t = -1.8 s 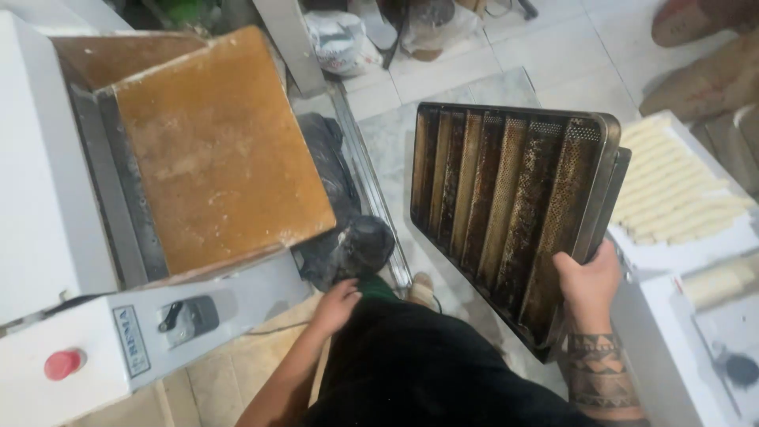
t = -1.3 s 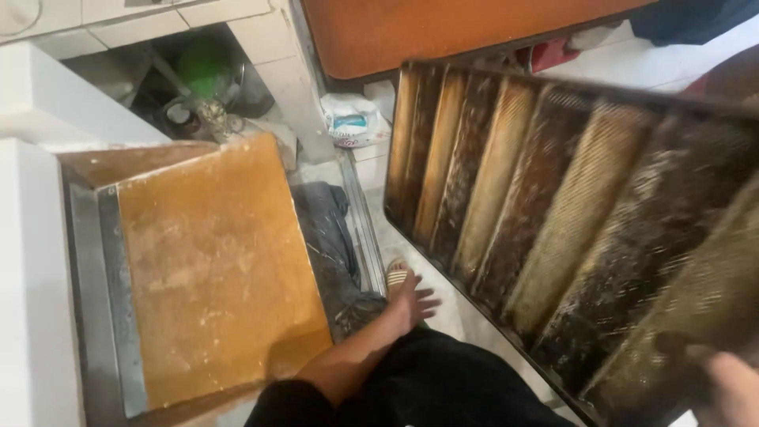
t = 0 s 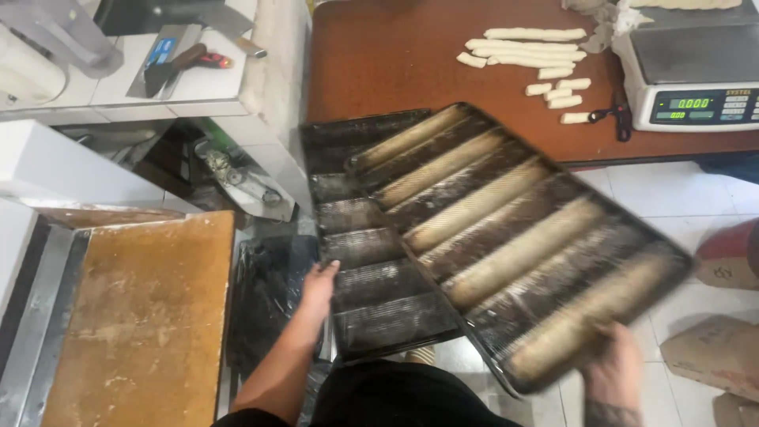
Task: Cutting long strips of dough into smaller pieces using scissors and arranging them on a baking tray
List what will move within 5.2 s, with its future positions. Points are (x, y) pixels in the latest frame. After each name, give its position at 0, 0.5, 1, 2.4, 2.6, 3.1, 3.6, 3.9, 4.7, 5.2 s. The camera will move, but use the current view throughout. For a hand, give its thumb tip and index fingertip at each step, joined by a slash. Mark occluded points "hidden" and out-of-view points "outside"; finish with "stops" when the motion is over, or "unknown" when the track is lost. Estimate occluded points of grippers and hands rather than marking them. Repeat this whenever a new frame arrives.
baking tray with pale and dark stripes: (510, 237) (506, 267) (503, 292) hidden hidden hidden hidden hidden hidden hidden
dark perforated baking tray: (362, 255) (343, 161) (395, 144) (374, 101) (377, 78) stops
bunch of short dough pieces: (557, 89) (557, 89) (557, 89) (557, 89) (557, 89) (557, 89) (557, 89) (571, 87) (562, 82) (488, 104)
left hand: (338, 261)/(336, 258) (285, 214)/(267, 202) (315, 184)/(290, 184) (321, 106)/(310, 107) (369, 125)/(364, 124) (520, 87)/(539, 101) (562, 104)/(553, 84) (567, 97)/(561, 86) (551, 93)/(556, 75) (490, 102)/(483, 99)

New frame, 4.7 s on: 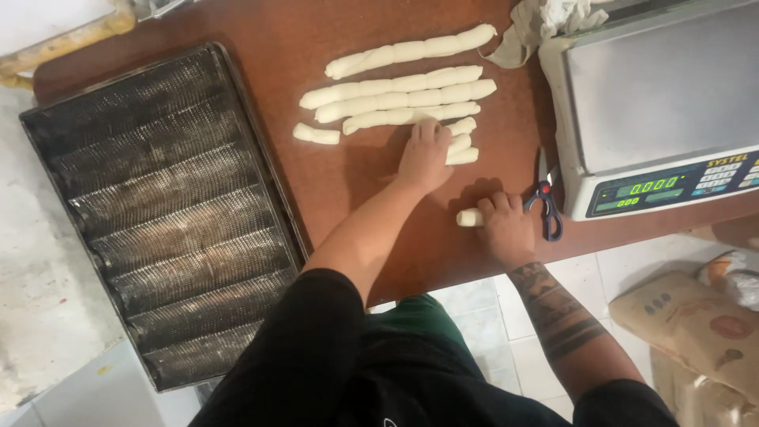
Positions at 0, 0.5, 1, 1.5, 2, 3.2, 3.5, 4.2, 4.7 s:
bunch of short dough pieces: (458, 142) (348, 226) (203, 348) outside (122, 401) (151, 388) (131, 394) (174, 385) (144, 389)
short dough piece: hidden hidden (240, 331) (170, 364) (124, 412) (153, 375) stops
short dough piece: hidden hidden hidden hidden hidden (202, 371) (213, 354) stops
short dough piece: hidden hidden hidden hidden hidden hidden (207, 378) (231, 353) (231, 353)
short dough piece: hidden hidden hidden hidden hidden hidden hidden (180, 375) (255, 357)
left hand: (444, 165)/(444, 141) (347, 236)/(340, 215) (195, 357)/(196, 333) outside (121, 410)/(118, 399) (139, 395)/(145, 378) (126, 397)/(130, 383) (164, 393)/(172, 364) (131, 381)/(148, 363)
right hand: (480, 226)/(484, 203) (419, 235)/(419, 226) (211, 370)/(218, 320) (160, 385)/(154, 368) outside/(106, 420) (133, 422)/(141, 398) (202, 397)/(211, 376) (172, 400)/(178, 374) (252, 368)/(248, 349)

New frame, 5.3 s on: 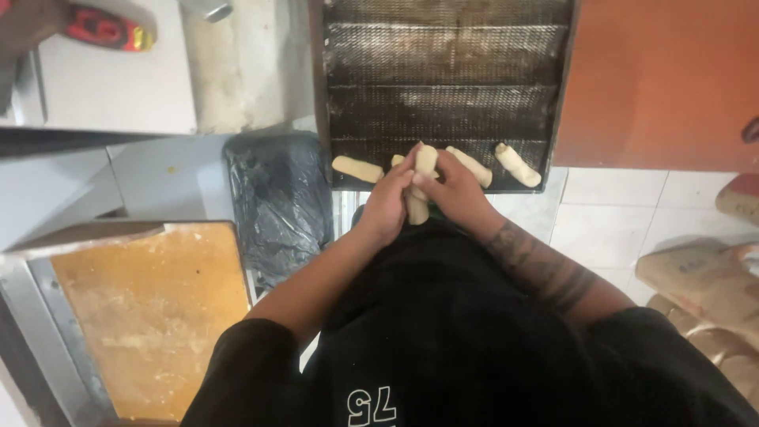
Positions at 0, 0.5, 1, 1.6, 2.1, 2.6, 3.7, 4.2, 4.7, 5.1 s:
short dough piece: (426, 163) (356, 109) (350, 109) (352, 114) stops
short dough piece: (416, 209) (334, 205) (330, 199) (413, 129) (404, 113) stops
short dough piece: hidden hidden hidden hidden hidden outside (473, 110) (482, 110) stops
left hand: (413, 173)/(420, 146) (316, 187)/(318, 173) (311, 179)/(315, 168) (395, 129)/(409, 110) (394, 109)/(401, 100) (436, 166)/(434, 147) (457, 127)/(463, 105) (479, 112)/(485, 91) (652, 111)/(663, 97) (696, 72)/(697, 51)
right hand: (419, 180)/(423, 160) (346, 126)/(356, 93) (344, 125)/(357, 110) (412, 147)/(427, 134) (518, 101)/(524, 88) outside (486, 134)/(494, 112) (637, 127)/(651, 116) outside outside

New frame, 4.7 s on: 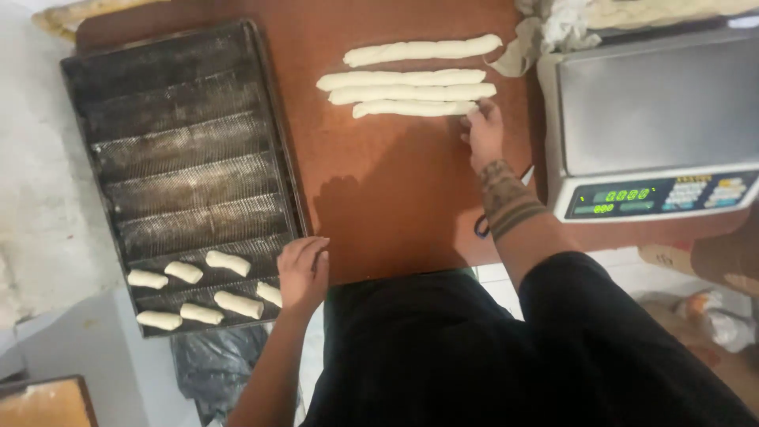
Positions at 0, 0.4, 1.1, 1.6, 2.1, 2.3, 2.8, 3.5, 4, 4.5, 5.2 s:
dark-handled scissors: (486, 222) (486, 222) (514, 203) (489, 236) (460, 254) (452, 250) (416, 219) (448, 206) (455, 219) (421, 162) (410, 144)
long dough strip: (415, 108) (397, 110) (414, 183) (418, 181) (419, 182) (418, 182) (418, 179) (422, 179) hidden hidden hidden
left hand: (323, 255)/(328, 243) (354, 218)/(351, 204) (380, 233)/(366, 206) (371, 219)/(369, 200) (384, 216)/(378, 195) (385, 211)/(381, 199) (386, 213)/(384, 199) (418, 193)/(418, 177) (382, 143)/(372, 128) (361, 128)/(357, 118) (368, 118)/(359, 97)
right hand: (469, 116)/(480, 106) (418, 142)/(426, 130) (498, 217)/(530, 197) (479, 254)/(495, 249) (474, 261)/(467, 260) (472, 257)/(459, 254) (423, 224)/(417, 230) (452, 210)/(441, 215) (458, 238)/(457, 232) (425, 169)/(412, 172) (410, 147)/(405, 158)

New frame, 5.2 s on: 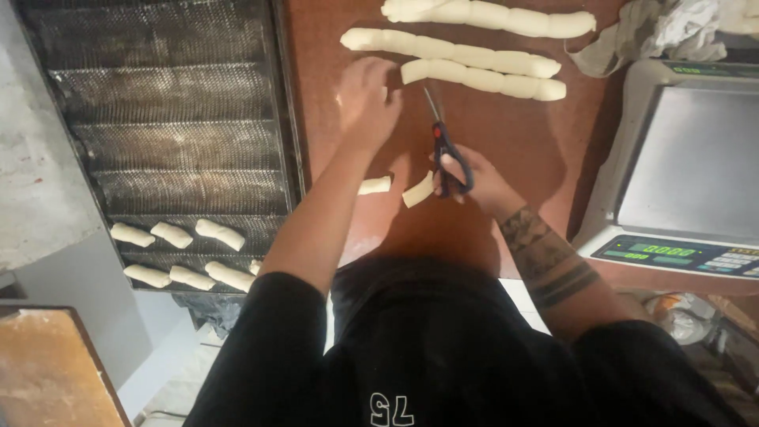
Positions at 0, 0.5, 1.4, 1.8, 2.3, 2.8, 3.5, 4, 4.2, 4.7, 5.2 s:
dark-handled scissors: (442, 142) (461, 125) (515, 135) (510, 158) (416, 110) (459, 116) (462, 104) (502, 109) (504, 107) (455, 80) (465, 71)
long dough strip: (480, 78) (494, 82) (523, 87) hidden hidden hidden hidden hidden hidden hidden hidden
long dough strip: (451, 52) (451, 52) (451, 52) (451, 52) (458, 51) (515, 29) (515, 29) (519, 58) (524, 61) hidden hidden
long dough strip: (489, 15) (489, 15) (489, 15) (489, 15) (489, 15) (489, 15) (489, 15) (489, 15) (489, 15) (498, 7) (517, 7)
short dough piece: hidden hidden hidden hidden hidden hidden hidden hidden (483, 71) (448, 104) (448, 104)
left hand: (398, 95)/(391, 64) (424, 119)/(431, 102) (478, 113)/(482, 95) (438, 125)/(427, 127) (379, 64)/(377, 52) (384, 65)/(377, 28) (401, 58)/(415, 26) (478, 72)/(486, 54) (471, 92)/(475, 71) (408, 19)/(411, 8) (393, 16)/outside
right hand: (442, 155)/(432, 161) (469, 131)/(448, 144) (523, 144)/(501, 147) (511, 179)/(511, 178) (426, 120)/(402, 136) (454, 134)/(440, 135) (460, 120)/(454, 123) (515, 110)/(482, 122) (499, 116)/(494, 128) (459, 88)/(440, 106) (459, 86)/(450, 93)

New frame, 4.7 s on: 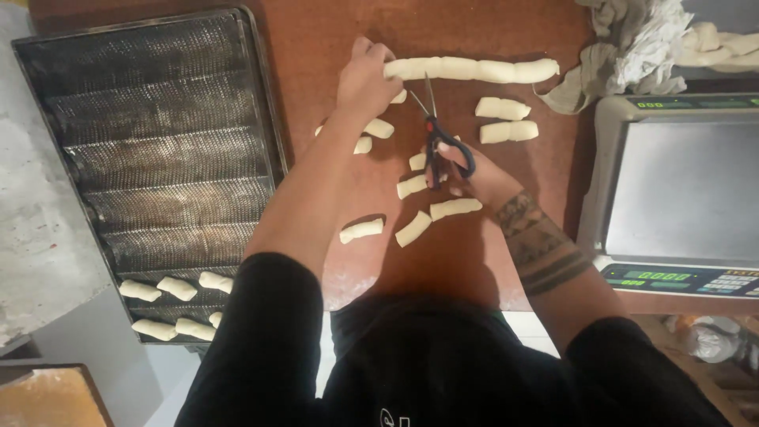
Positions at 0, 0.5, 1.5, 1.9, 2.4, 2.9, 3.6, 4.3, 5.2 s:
dark-handled scissors: (435, 133) (445, 124) (496, 133) (505, 112) (532, 223) (543, 219) (543, 219) (543, 219) hidden
long dough strip: (467, 69) (484, 68) (501, 63) (517, 63) hidden hidden hidden hidden hidden
short dough piece: hidden hidden hidden hidden (394, 218) (360, 296) (297, 332) (177, 326) (116, 352)
short dough piece: (415, 185) (415, 185) (415, 185) (415, 185) (415, 185) (415, 185) (358, 247) (186, 336) (110, 274)
short dough piece: (419, 161) (419, 161) (419, 161) (419, 161) (419, 161) (419, 161) (379, 244) (245, 287) (224, 306)
left hand: (389, 81)/(391, 70) (374, 81)/(377, 45) (464, 76)/(480, 50) (478, 80)/(487, 67) (411, 223)/(401, 197) (375, 309)/(364, 290) (318, 337)/(313, 321) (189, 328)/(187, 307) (117, 348)/(127, 339)
right hand: (438, 143)/(424, 158) (438, 141)/(432, 145) (504, 139)/(479, 153) (507, 113)/(488, 131) (516, 253)/(553, 222) (472, 199)/(471, 179) (378, 261)/(378, 231) (262, 291)/(262, 270) (137, 273)/(134, 258)

